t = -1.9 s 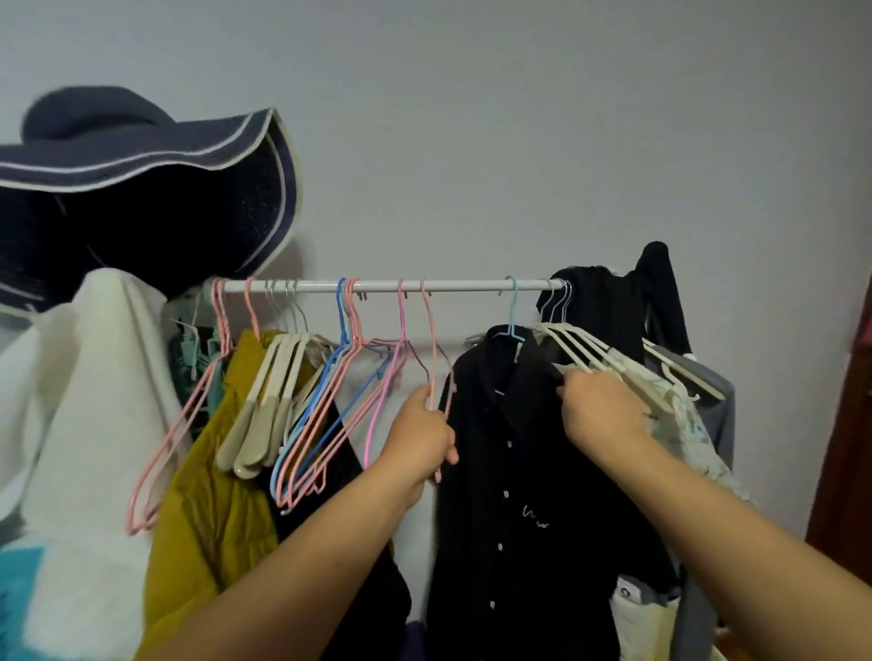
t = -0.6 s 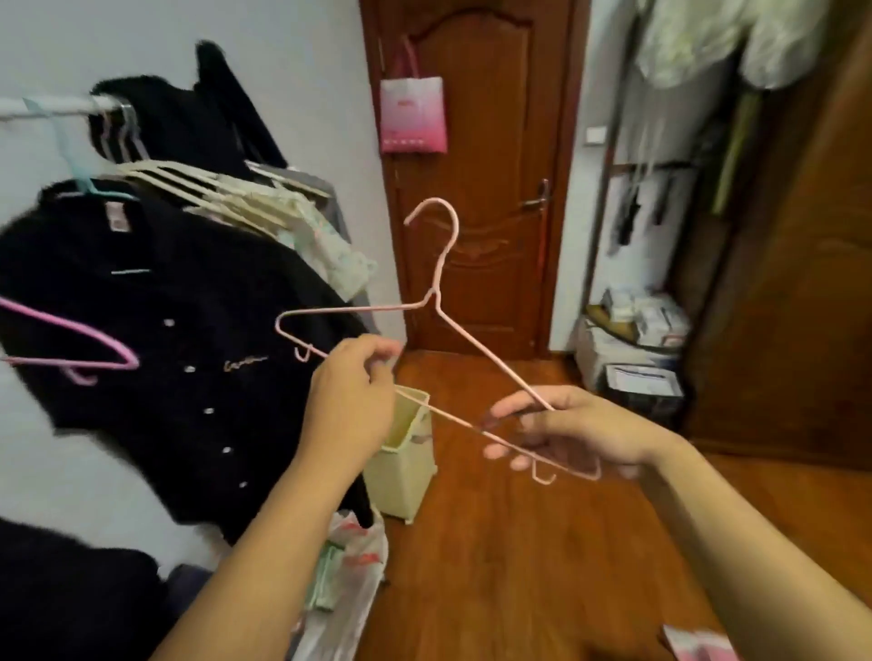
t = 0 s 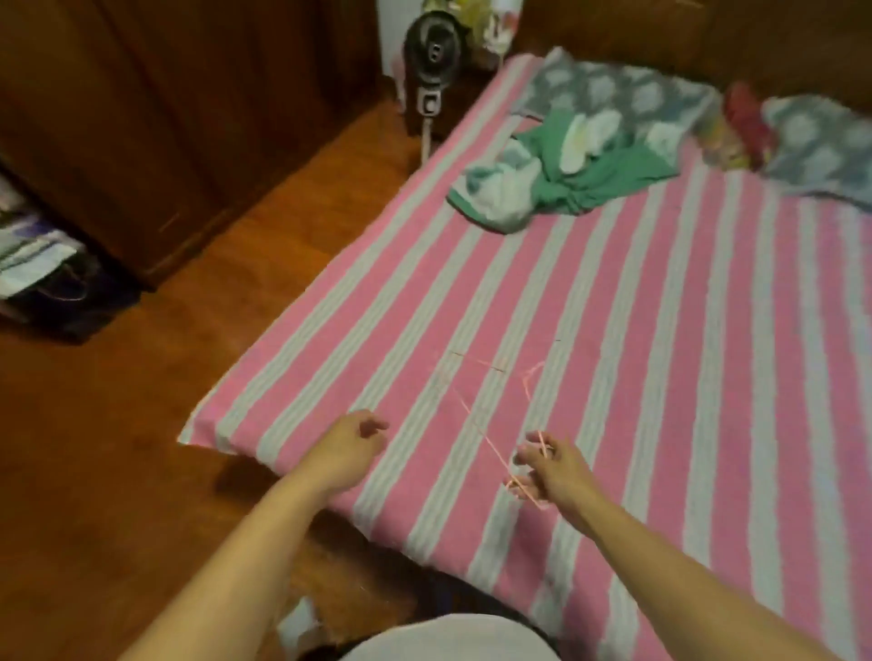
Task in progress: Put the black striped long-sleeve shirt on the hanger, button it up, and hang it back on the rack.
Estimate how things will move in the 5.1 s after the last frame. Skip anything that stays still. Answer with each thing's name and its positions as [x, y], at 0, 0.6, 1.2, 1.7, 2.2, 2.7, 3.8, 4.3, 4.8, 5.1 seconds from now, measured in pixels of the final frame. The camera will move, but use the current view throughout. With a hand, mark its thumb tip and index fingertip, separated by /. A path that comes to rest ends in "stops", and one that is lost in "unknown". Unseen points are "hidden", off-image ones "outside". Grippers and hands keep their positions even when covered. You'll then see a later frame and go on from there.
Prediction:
pink wire hanger: [511, 402] [622, 462] stops
left hand: [383, 434]/[390, 425] [513, 433]/[519, 440] outside unknown
right hand: [520, 456]/[527, 443] [668, 627]/[696, 633] unknown

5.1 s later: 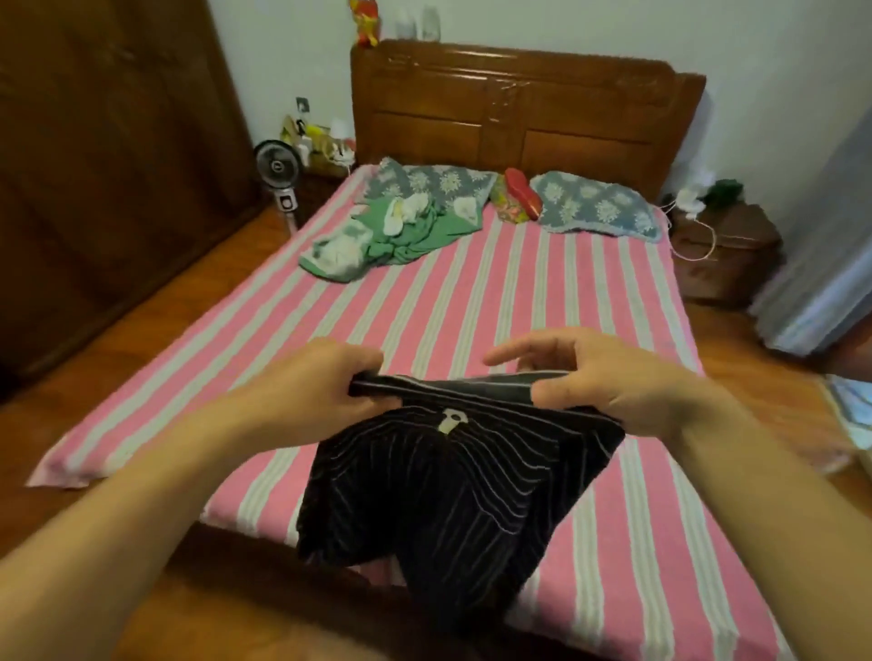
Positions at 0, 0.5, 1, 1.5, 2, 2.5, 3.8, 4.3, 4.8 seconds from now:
pink wire hanger: [433, 429] [433, 429] [433, 429] [442, 423] [451, 417] [455, 375] [393, 441] [357, 438] [323, 444]
black striped long-sleeve shirt: [450, 491] [357, 454] [360, 514] [367, 445] [383, 481] [390, 441] [374, 479] [338, 472] [332, 467]
left hand: [397, 399]/[359, 398] [205, 326]/[179, 307] [298, 421]/[303, 414] [319, 306]/[310, 299] [343, 401]/[330, 390] [336, 376]/[329, 380] [273, 505]/[273, 505] [312, 418]/[312, 411] [272, 431]/[298, 419]
right hand: [523, 398]/[491, 362] [437, 356]/[443, 373] [432, 418]/[439, 419] [430, 342]/[429, 345] [454, 427]/[459, 433] [458, 386]/[469, 384] [387, 415]/[377, 424] [336, 414]/[331, 415] [368, 432]/[364, 436]

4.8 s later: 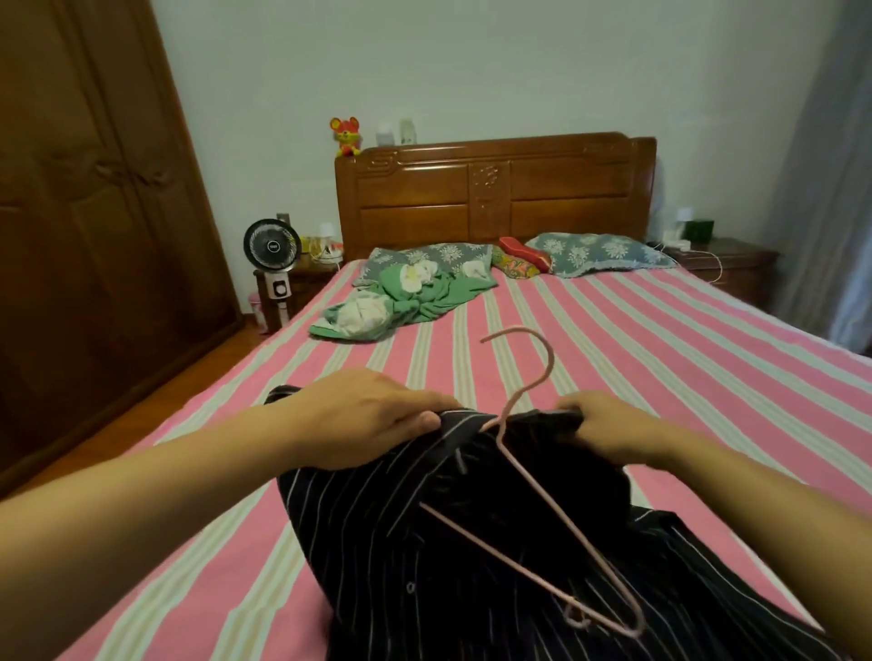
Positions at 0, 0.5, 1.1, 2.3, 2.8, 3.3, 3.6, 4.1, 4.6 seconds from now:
pink wire hanger: [507, 461] [506, 295] outside [506, 62] [499, 416] stops
black striped long-sleeve shirt: [477, 559] [507, 454] [495, 260] [497, 278] [518, 541] [520, 556] [537, 582] [506, 650] [527, 589]
left hand: [439, 414]/[468, 396] [430, 271]/[484, 249] outside/[398, 10] [384, 81]/[405, 61] [483, 473]/[460, 456] [363, 573]/[311, 588] [402, 520]/[410, 515] outside [459, 493]/[467, 492]
right hand: [565, 434]/[566, 438] [650, 321]/[651, 321] outside [563, 79]/[549, 56] [528, 481]/[556, 468] [636, 614]/[661, 550] outside/[723, 619] outside/[721, 643] [570, 468]/[556, 467]

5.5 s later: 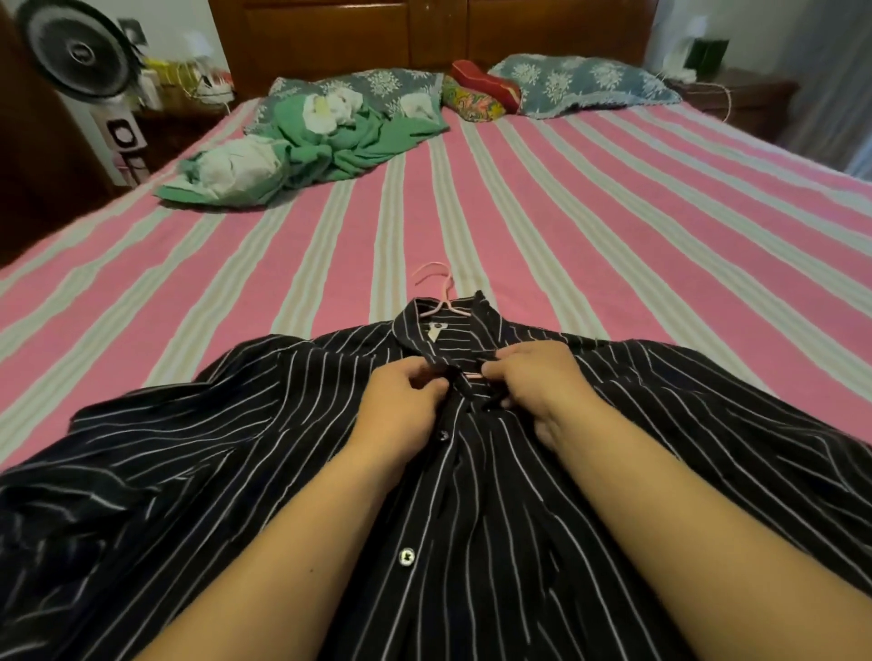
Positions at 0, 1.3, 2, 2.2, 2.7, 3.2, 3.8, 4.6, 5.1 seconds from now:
black striped long-sleeve shirt: [470, 518] [460, 511] [457, 589] [454, 586] [455, 582] stops
left hand: [442, 381]/[452, 377] [451, 372]/[451, 384] [442, 394]/[454, 399] [449, 397]/[459, 407] [448, 397]/[450, 416] [451, 397]/[451, 414] [451, 397]/[466, 408] [444, 402]/[452, 389] [445, 396]/[453, 394]
right hand: [483, 371]/[483, 363] [460, 384]/[469, 379] [466, 404]/[474, 393] [463, 407]/[476, 401] [461, 412]/[472, 405] [467, 415]/[464, 408] [465, 414]/[467, 408] [466, 405]/[458, 391] [459, 402]/[445, 385]

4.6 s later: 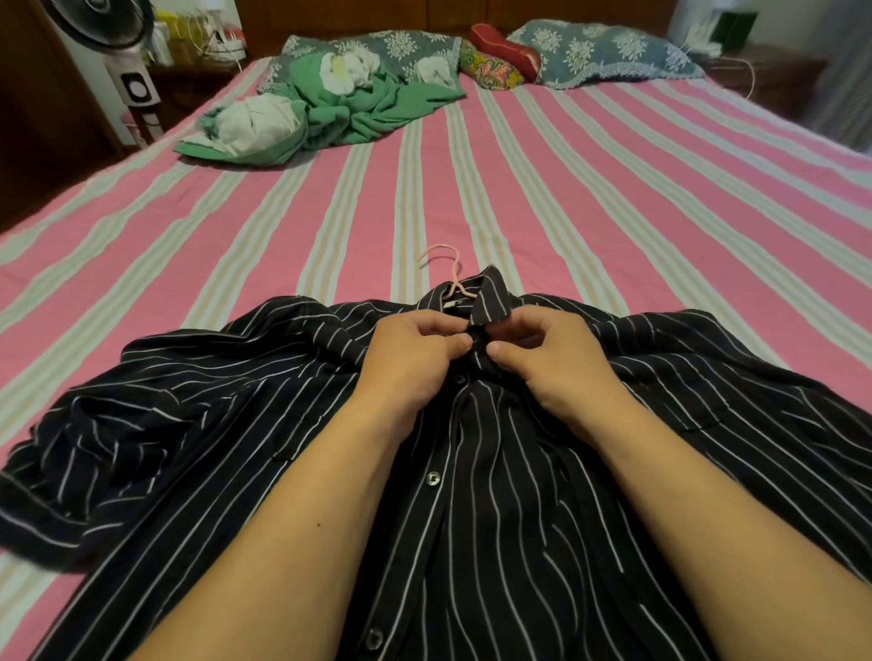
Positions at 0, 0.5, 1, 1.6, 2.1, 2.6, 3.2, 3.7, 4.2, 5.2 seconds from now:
left hand: [468, 344]/[478, 332] [469, 340]/[477, 337] [469, 342]/[475, 331] [477, 352]/[486, 345] [487, 351]/[472, 336] [479, 358]/[492, 354] [472, 354]/[471, 347] [466, 351]/[459, 340] [472, 352]/[466, 346] [475, 374]/[462, 360]
right hand: [488, 348]/[483, 334] [482, 346]/[470, 329] [485, 349]/[476, 327] [486, 346]/[478, 325] [492, 331]/[491, 333] [499, 362]/[505, 352] [476, 365]/[486, 355] [499, 360]/[498, 337] [493, 369]/[496, 342] [471, 348]/[474, 349]

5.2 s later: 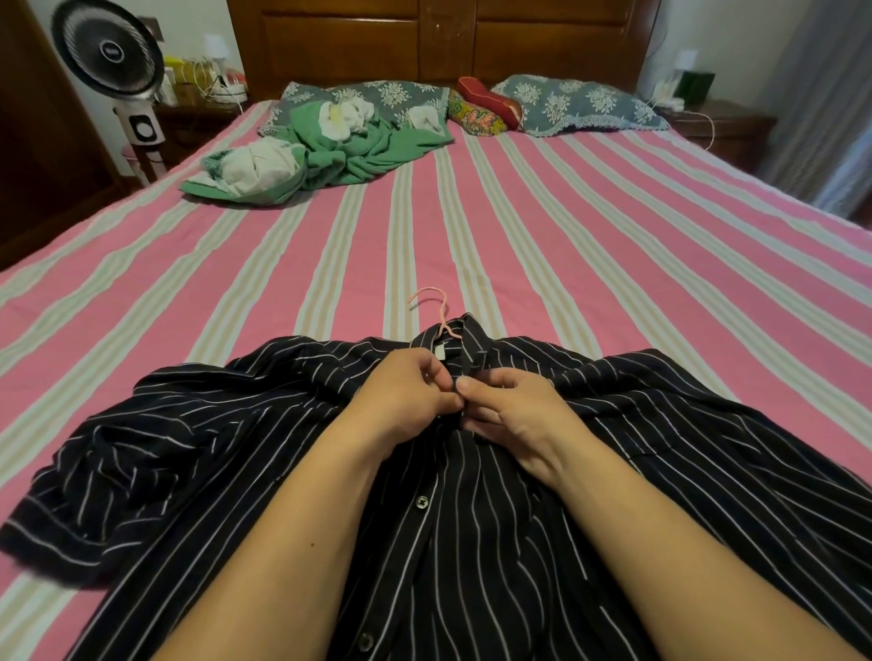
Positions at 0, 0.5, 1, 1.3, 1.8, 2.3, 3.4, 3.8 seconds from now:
left hand: [460, 404]/[448, 390] [448, 401]/[447, 390] [453, 393]/[449, 386] [454, 381]/[462, 379] [449, 383]/[461, 368] [452, 387]/[457, 379] [450, 383]/[459, 374] [450, 368]/[461, 359]
right hand: [455, 380]/[459, 381] [469, 409]/[475, 389] [469, 410]/[471, 394] [478, 399]/[483, 390] [489, 379]/[474, 375] [469, 384]/[453, 365] [460, 395]/[469, 392] [492, 372]/[483, 369]

